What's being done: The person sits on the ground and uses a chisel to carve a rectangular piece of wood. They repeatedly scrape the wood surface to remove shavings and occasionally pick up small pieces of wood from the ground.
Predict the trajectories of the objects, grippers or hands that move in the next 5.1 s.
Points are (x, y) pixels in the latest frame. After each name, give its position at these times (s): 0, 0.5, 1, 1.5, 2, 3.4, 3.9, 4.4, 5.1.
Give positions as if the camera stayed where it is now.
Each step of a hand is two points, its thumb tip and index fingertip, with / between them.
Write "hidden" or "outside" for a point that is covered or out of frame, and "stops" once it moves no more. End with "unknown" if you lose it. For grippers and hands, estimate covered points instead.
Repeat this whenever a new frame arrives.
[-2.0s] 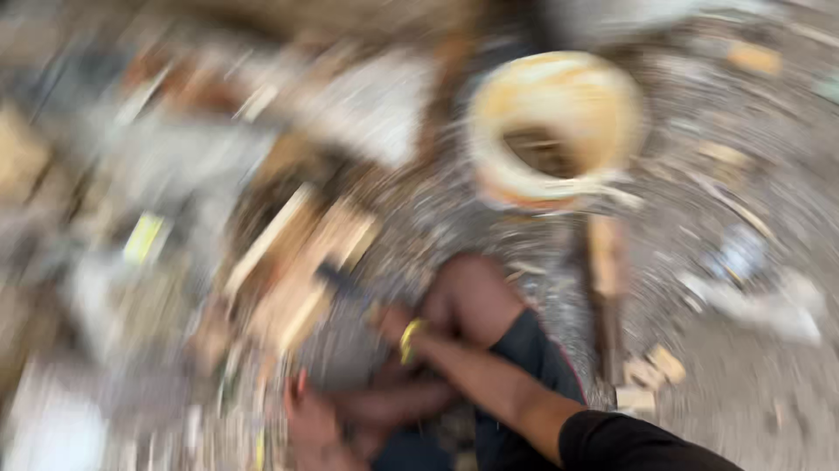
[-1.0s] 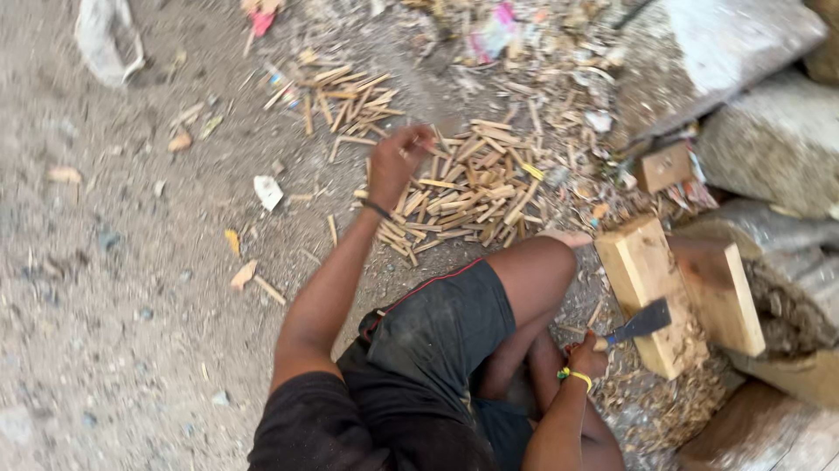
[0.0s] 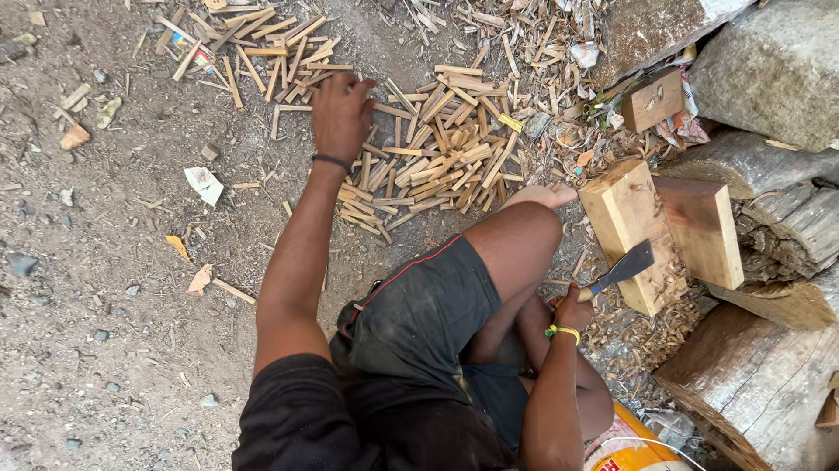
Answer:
wide-blade chisel with blue collar and wooden handle: (613, 275) (608, 285) (603, 293) (609, 289) (606, 299) (604, 284) (602, 299) (603, 293) (592, 303)
small thin wooden stick: hidden (417, 95) (528, 199) (644, 257) (653, 246) (668, 282) stops
left hand: (372, 101)/(372, 84) (410, 102)/(408, 93) (541, 211)/(540, 197) (637, 264)/(632, 255) (654, 255)/(642, 241) (623, 320)/(642, 310) outside outside (558, 314)/(562, 310)
right hand: (575, 279)/(571, 291) (571, 289)/(565, 300) (559, 300)/(555, 311) (575, 304)/(570, 309) (577, 309)/(569, 315) (567, 300)/(560, 301) (569, 308)/(560, 305) (565, 305)/(564, 305) (558, 312)/(555, 312)

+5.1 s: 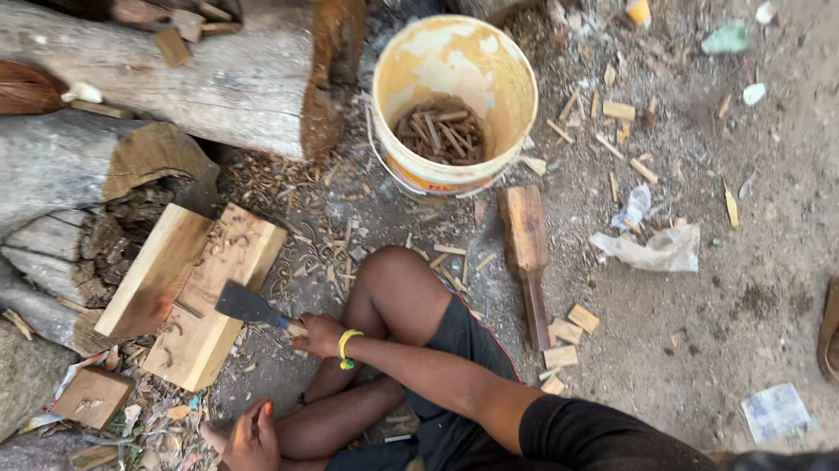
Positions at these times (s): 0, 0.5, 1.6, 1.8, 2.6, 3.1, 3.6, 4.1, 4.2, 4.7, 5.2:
wide-blade chisel with blue collar and wooden handle: (264, 313) (263, 312) (265, 314) (265, 315) (247, 298) (262, 299) (292, 277) (284, 281) stops
left hand: (267, 404)/(261, 402) (250, 324)/(242, 320) (260, 285)/(255, 283) (258, 285)/(235, 275) (247, 273)/(237, 254) (249, 291)/(233, 282) (231, 305)/(202, 303) (224, 302)/(205, 303) stops
right hand: (292, 343)/(301, 328) (305, 321)/(313, 321) (301, 320)/(311, 329) (302, 321)/(312, 328) (267, 315)/(286, 324) (294, 305)/(301, 317) (320, 292)/(331, 303) (313, 297)/(325, 306) stops

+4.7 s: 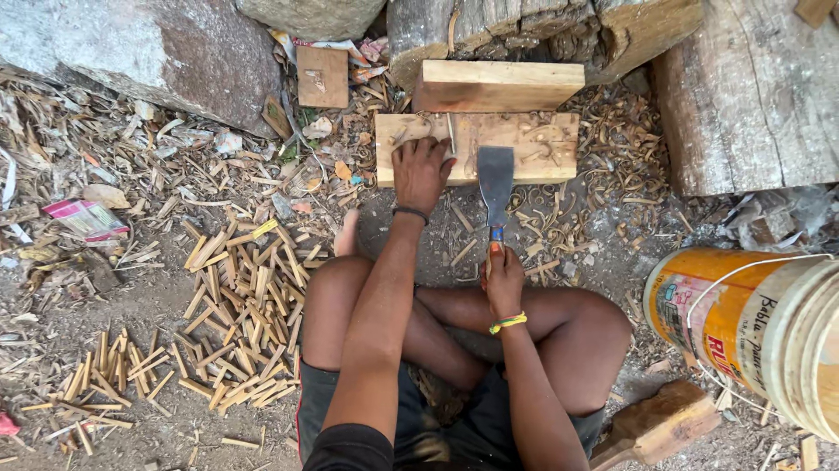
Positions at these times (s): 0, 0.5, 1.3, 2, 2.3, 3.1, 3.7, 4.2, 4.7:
wide-blade chisel with blue collar and wooden handle: (496, 208) (497, 210) (482, 219) (476, 216) (475, 215) (473, 215) (466, 205) (462, 180) (463, 189)
left hand: (453, 160)/(448, 140) (454, 159)/(440, 142) (523, 224)/(521, 196) (521, 212)/(507, 206) (521, 212)/(506, 205) (519, 208)/(504, 203) (505, 190)/(495, 190) (502, 164)/(491, 165) (505, 172)/(491, 173)
right hand: (496, 245)/(489, 259) (496, 248)/(488, 260) (490, 254)/(480, 268) (488, 255)/(479, 268) (486, 255)/(478, 269) (484, 255)/(476, 267) (470, 249)/(464, 263) (466, 217)/(459, 235) (467, 224)/(456, 241)

